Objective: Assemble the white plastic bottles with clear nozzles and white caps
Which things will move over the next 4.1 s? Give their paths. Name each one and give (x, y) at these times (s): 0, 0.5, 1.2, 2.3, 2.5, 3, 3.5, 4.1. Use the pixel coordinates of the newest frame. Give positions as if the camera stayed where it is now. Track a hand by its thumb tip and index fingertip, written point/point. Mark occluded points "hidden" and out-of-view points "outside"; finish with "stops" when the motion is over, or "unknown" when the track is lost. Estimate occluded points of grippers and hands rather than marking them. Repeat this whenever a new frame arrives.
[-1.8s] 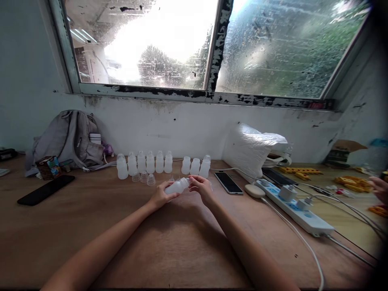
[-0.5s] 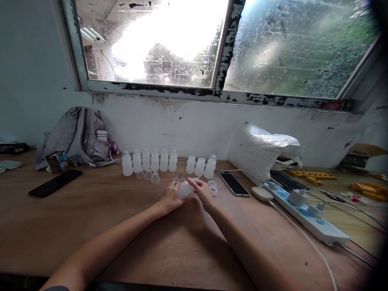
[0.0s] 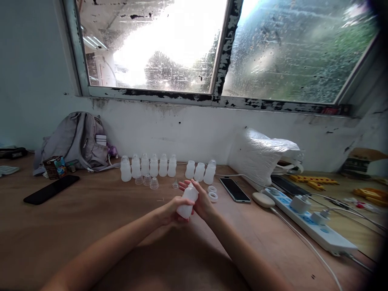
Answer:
white plastic bottle: (187, 202) (191, 198) (184, 192) (174, 200) stops
clear dome cap: (154, 184) (154, 184) hidden (177, 180) (177, 182) stops
left hand: (193, 203)/(194, 202) (196, 208)/(194, 196) (165, 182)/(164, 170) (181, 183)/(182, 178) (181, 187)/(181, 181) (182, 190)/(176, 184) (181, 189)/(177, 183) (179, 204)/(176, 187)
right hand: (192, 181)/(187, 184) (190, 184)/(189, 185) (183, 190)/(185, 184) (170, 207)/(173, 192) (171, 208)/(173, 192) (170, 206)/(171, 191) (169, 206)/(172, 194) (176, 189)/(177, 180)

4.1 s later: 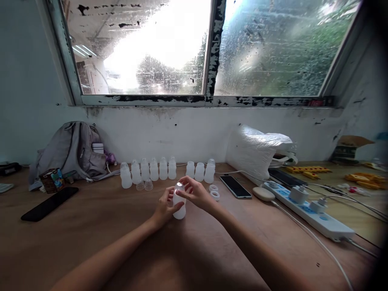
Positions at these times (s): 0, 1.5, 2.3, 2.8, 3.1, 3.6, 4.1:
white plastic bottle: (179, 205) (181, 170) stops
clear dome cap: (179, 188) (181, 160) stops
white screw ring: (215, 195) (215, 195) (198, 191) (179, 189) (177, 197) stops
clear nozzle: (176, 187) (176, 187) (177, 187) (174, 193) (175, 197) stops
left hand: (183, 207)/(179, 191) (152, 186)/(155, 177) (179, 187)/(177, 185) (177, 201)/(177, 193) (173, 201)/(174, 188) (177, 204)/(179, 194) (175, 198)/(175, 199)
right hand: (179, 193)/(179, 184) (186, 163)/(188, 157) (201, 195)/(201, 193) (181, 194)/(181, 186) (178, 202)/(176, 193) (179, 195)/(178, 196) (179, 200)/(177, 195)

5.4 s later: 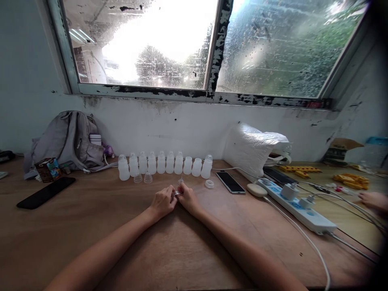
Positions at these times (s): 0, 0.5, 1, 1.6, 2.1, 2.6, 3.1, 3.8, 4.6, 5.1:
white plastic bottle: (187, 166) (187, 166) (187, 166) (187, 166) (187, 166) (187, 166) (186, 167) (175, 187) (171, 190) (170, 191)
white screw ring: (176, 194) (174, 192) (171, 189) (169, 190) (141, 178) (157, 190) (158, 193) (159, 186) stops
clear nozzle: (176, 194) (174, 192) (169, 189) (169, 190) (141, 178) (156, 189) (157, 190) (156, 183) stops
left hand: (174, 198)/(175, 194) (173, 192)/(172, 191) (171, 186)/(171, 186) (171, 184)/(170, 194) (141, 172)/(145, 179) (160, 191)/(154, 188) (161, 189)/(161, 188) (157, 181)/(158, 182) stops
right hand: (179, 194)/(179, 193) (177, 193)/(176, 191) (176, 190)/(174, 188) (171, 196)/(173, 201) (168, 202)/(169, 206) (184, 176)/(185, 169) (186, 164)/(188, 164) (172, 186)/(177, 173) (173, 195)/(170, 180) (171, 195)/(171, 185)

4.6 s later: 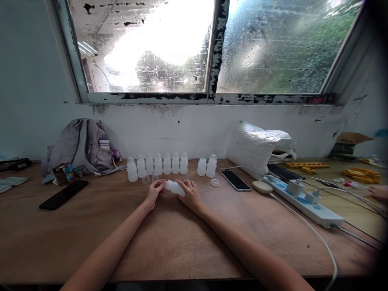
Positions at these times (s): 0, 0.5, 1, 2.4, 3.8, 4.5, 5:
white plastic bottle: (178, 189) (177, 191) (178, 190) (176, 199) (187, 183) stops
white screw ring: (168, 185) (167, 186) (168, 186) (166, 193) (175, 179) (172, 181) (174, 183)
clear nozzle: (164, 184) (164, 184) (164, 185) hidden (170, 177) (167, 180) (169, 182)
clear dome cap: (155, 179) (155, 179) (155, 179) (155, 179) (162, 180) (166, 181) (168, 182)
left hand: (165, 182)/(166, 181) (163, 181)/(165, 181) (163, 182)/(163, 180) (168, 184)/(168, 185) (159, 177)/(158, 176) (166, 179)/(164, 178) (167, 183)/(166, 177)
right hand: (180, 194)/(176, 180) (178, 194)/(178, 185) (178, 195)/(177, 184) (173, 196)/(175, 197) (191, 178)/(189, 180) (190, 180)/(188, 180) (192, 181)/(190, 178)

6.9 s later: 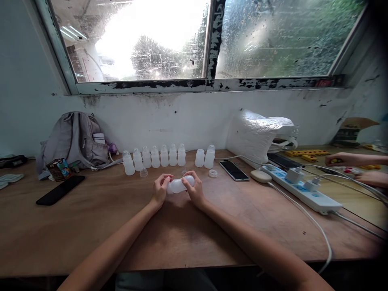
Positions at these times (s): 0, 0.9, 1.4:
white plastic bottle: (183, 184) (171, 180) (173, 181)
white screw ring: (172, 188) (167, 171) (173, 170)
clear nozzle: hidden (165, 166) (173, 165)
clear dome cap: (168, 188) (165, 167) (173, 166)
left hand: (169, 177)/(172, 177) (162, 171)/(166, 172) (168, 176)/(170, 177)
right hand: (183, 179)/(184, 178) (172, 189)/(172, 181) (172, 189)/(174, 176)

